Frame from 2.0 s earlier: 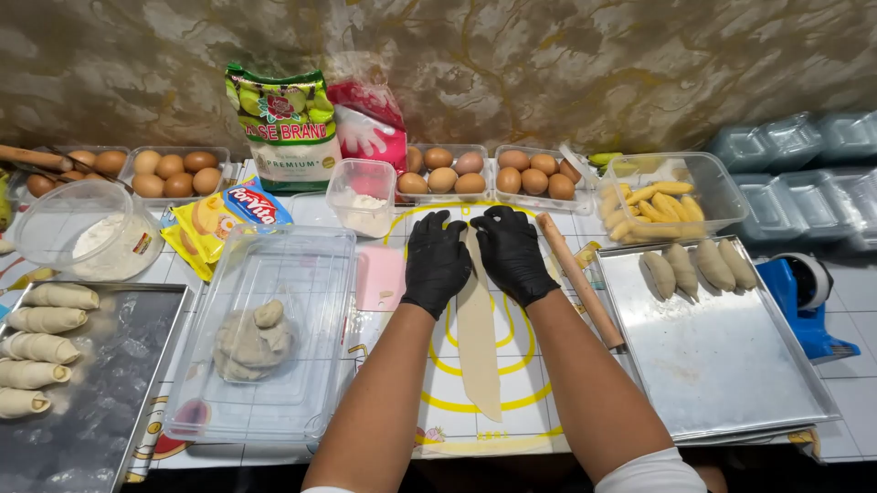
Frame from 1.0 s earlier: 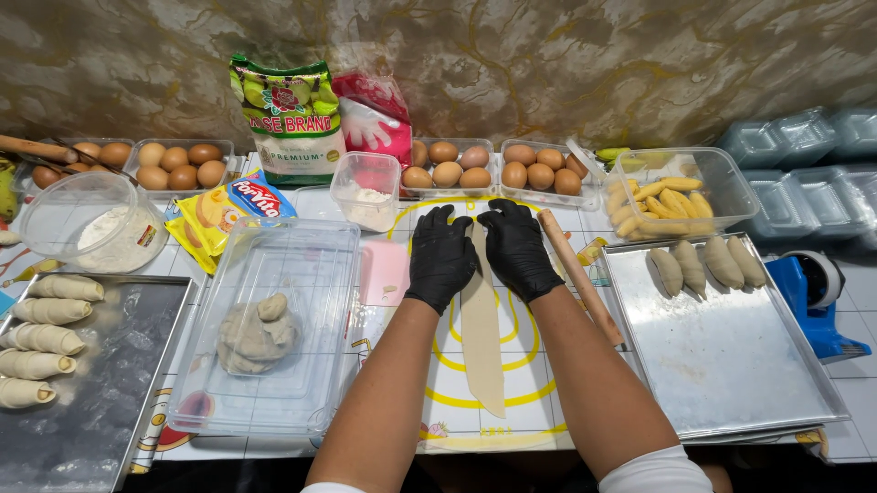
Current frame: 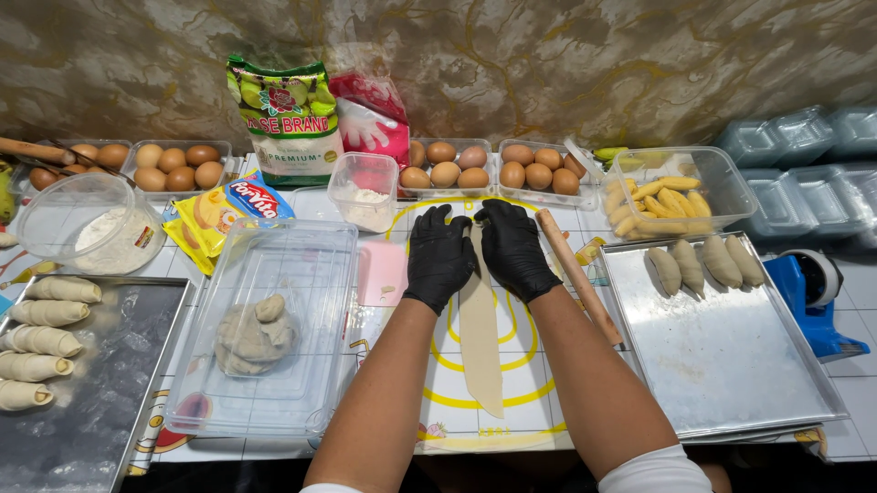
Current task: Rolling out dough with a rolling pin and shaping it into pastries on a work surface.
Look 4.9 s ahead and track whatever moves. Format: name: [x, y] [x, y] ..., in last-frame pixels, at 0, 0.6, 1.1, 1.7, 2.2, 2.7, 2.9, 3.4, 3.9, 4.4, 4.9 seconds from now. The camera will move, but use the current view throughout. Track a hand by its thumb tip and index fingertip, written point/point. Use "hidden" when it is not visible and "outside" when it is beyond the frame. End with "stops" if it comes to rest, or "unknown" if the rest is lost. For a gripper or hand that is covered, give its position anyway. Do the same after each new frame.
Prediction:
left hand: [467, 239]/[465, 220] [466, 238]/[467, 218] [462, 237]/[462, 217] [462, 239]/[462, 224] [465, 233]/[462, 224] [463, 225]/[462, 229] [464, 223]/[465, 223] [446, 218]/[452, 202] [448, 221]/[454, 205] [446, 222]/[455, 207] [479, 259]/[489, 258]
right hand: [487, 227]/[479, 220] [479, 226]/[476, 222] [479, 232]/[473, 225] [479, 236]/[472, 225] [475, 227]/[474, 225] [474, 233]/[470, 208] [457, 234]/[459, 216] [470, 231]/[466, 225] [477, 226]/[473, 221] [478, 234]/[474, 227] [486, 233]/[481, 227]

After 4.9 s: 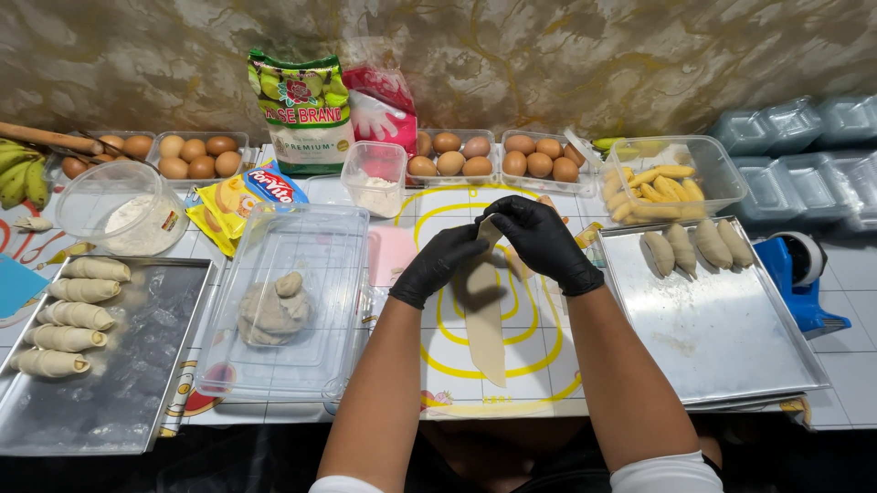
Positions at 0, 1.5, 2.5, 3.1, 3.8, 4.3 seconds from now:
pink plastic dough scraper: [392, 255] [392, 255] [392, 255] [392, 255] [460, 241] [503, 233]
left hand: [483, 241]/[492, 240] [505, 259]/[509, 259] [515, 265]/[512, 249] [519, 228]/[524, 217] [488, 257]/[494, 250] [500, 254]/[505, 253]
right hand: [490, 216]/[485, 211] [499, 222]/[493, 214] [505, 228]/[498, 221] [498, 204]/[485, 193] [461, 240]/[460, 227] [498, 268]/[499, 227]

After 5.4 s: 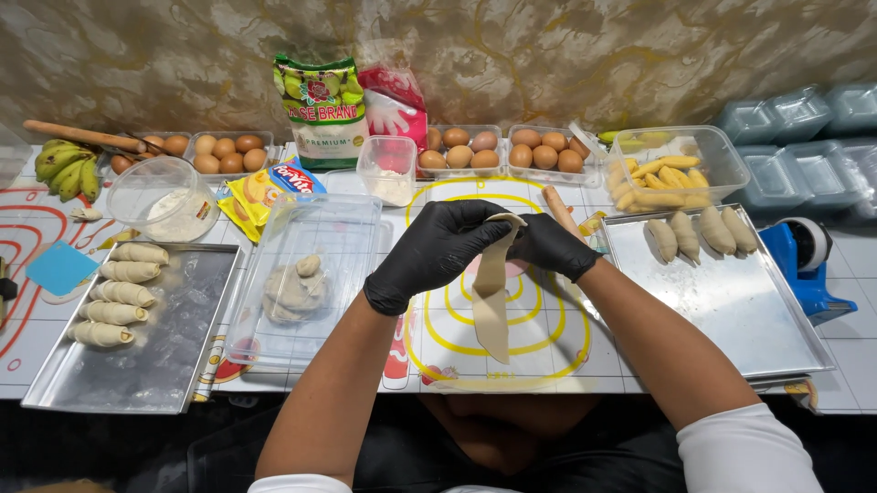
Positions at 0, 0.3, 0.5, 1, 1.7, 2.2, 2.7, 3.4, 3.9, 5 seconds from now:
long flat dough strip: [489, 288] [491, 288] [492, 290] [497, 290] [503, 294] [496, 297] [483, 286] [471, 286] [469, 284] [463, 264]
pink plastic dough scraper: [497, 272] [492, 286] [495, 290] [497, 295] hidden hidden [519, 258] [530, 259] stops
left hand: [515, 224]/[522, 221] [516, 228]/[523, 224] [522, 228]/[530, 224] [533, 226]/[542, 221] [541, 225]/[549, 220] [535, 223]/[544, 221] [510, 196]/[515, 198] [471, 186]/[469, 193] [472, 192]/[460, 186] [456, 217]/[437, 206]
right hand: [496, 250]/[514, 244] [501, 279]/[506, 264] [503, 277]/[510, 265] [507, 303]/[512, 285] [502, 316]/[509, 301] [499, 314]/[502, 299] [530, 282]/[528, 269] [503, 377]/[502, 359] [501, 362]/[504, 355] [503, 308]/[497, 307]

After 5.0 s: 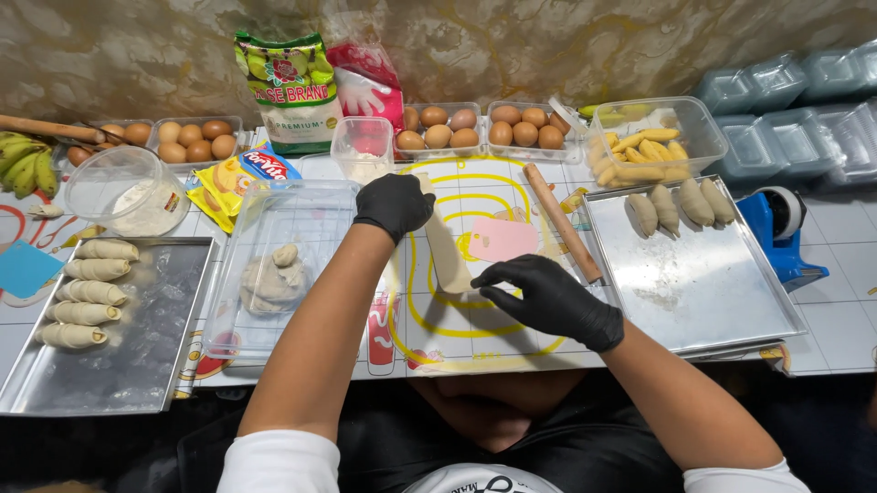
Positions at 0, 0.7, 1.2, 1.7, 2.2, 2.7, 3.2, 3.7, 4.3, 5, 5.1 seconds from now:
long flat dough strip: [444, 246] [484, 244] [482, 241] [479, 246] [472, 232] [471, 226] [476, 227] [475, 225] [473, 209] [470, 224] [469, 226]
small peeled banana: hidden hidden hidden hidden hidden hidden hidden hidden [485, 160] [484, 183] [485, 180]
left hand: [434, 199]/[415, 188] [486, 235]/[491, 228] [491, 210]/[497, 205] [479, 220]/[486, 215] [475, 202]/[481, 197] [476, 198]/[484, 194] [479, 200]/[485, 194] [471, 196]/[483, 183] [473, 181]/[475, 176] [472, 190]/[474, 184] [474, 191]/[476, 185]
right hand: [483, 290]/[477, 289] [505, 206]/[495, 194] [619, 135]/[616, 115] [633, 147]/[631, 133] [608, 158]/[609, 146] [651, 146]/[650, 141] [628, 177]/[626, 173] [640, 124]/[640, 130] [485, 171]/[488, 144] [479, 192]/[486, 165] [479, 192]/[488, 164]

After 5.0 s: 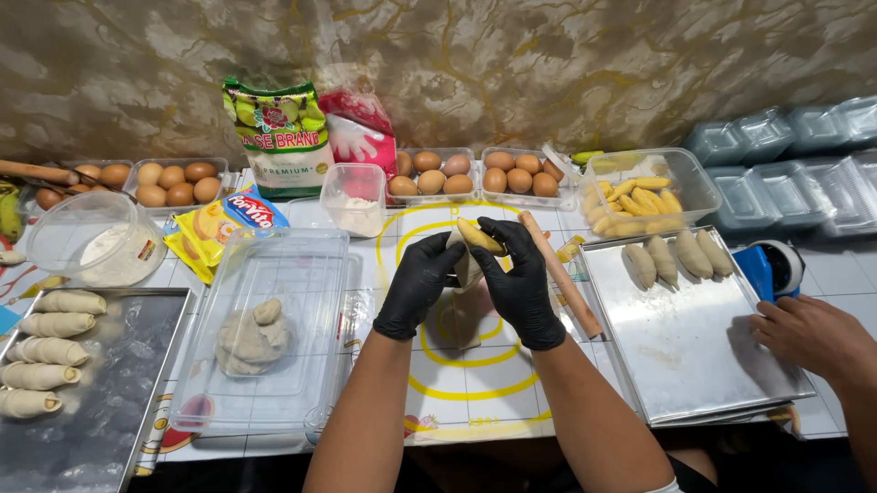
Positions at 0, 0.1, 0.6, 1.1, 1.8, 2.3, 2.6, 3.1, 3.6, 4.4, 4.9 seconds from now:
long flat dough strip: [465, 277] [464, 279] [467, 276] [468, 276] [463, 308] [464, 303] [470, 288] stops
small peeled banana: [480, 237] [481, 234] [486, 233] [493, 231] [459, 239] [454, 237] [463, 244] [455, 243] [453, 244] [464, 251] [466, 266]
left hand: [467, 243]/[469, 234] [469, 244]/[471, 236] [469, 244]/[471, 233] [468, 243]/[467, 229] [472, 245]/[473, 233] [469, 245]/[473, 235] [469, 255]/[477, 240] [461, 249]/[460, 230] [459, 246]/[458, 231] [455, 241]/[456, 246] [459, 254]/[462, 262]
right hand: [475, 246]/[482, 219] [474, 246]/[484, 218] [485, 237]/[494, 212] [484, 241]/[500, 218] [464, 257]/[455, 238] [462, 257]/[472, 226] [466, 261]/[462, 237] [462, 259]/[457, 250] [463, 256]/[458, 243] [473, 245]/[466, 229] [484, 258]/[478, 229]

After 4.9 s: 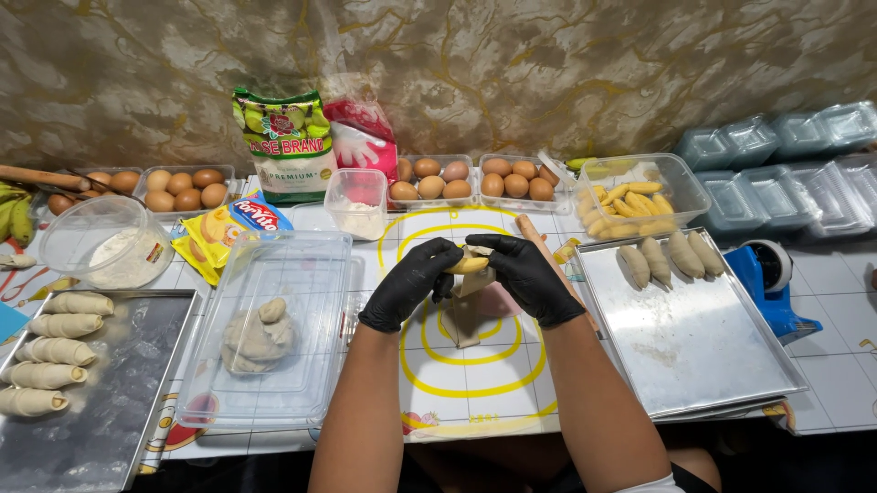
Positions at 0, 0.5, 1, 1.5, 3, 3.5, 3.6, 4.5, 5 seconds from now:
small peeled banana: [466, 264] [468, 256] [463, 256] [467, 257] [466, 256] [466, 256] [466, 253] [461, 252] [455, 246]
left hand: [459, 252]/[462, 260] [464, 249]/[463, 256] [461, 241]/[459, 249] [460, 243]/[460, 249] [477, 253]/[472, 260] [461, 240]/[465, 250] [459, 237]/[463, 247] [476, 244]/[460, 238] [473, 255]/[462, 234]
right hand: [483, 256]/[477, 229] [482, 249]/[506, 213] [475, 262]/[469, 248] [471, 266]/[469, 239] [495, 243]/[488, 231] [484, 264]/[478, 257] [492, 276]/[479, 260] [473, 265]/[473, 230] [464, 264]/[464, 231]

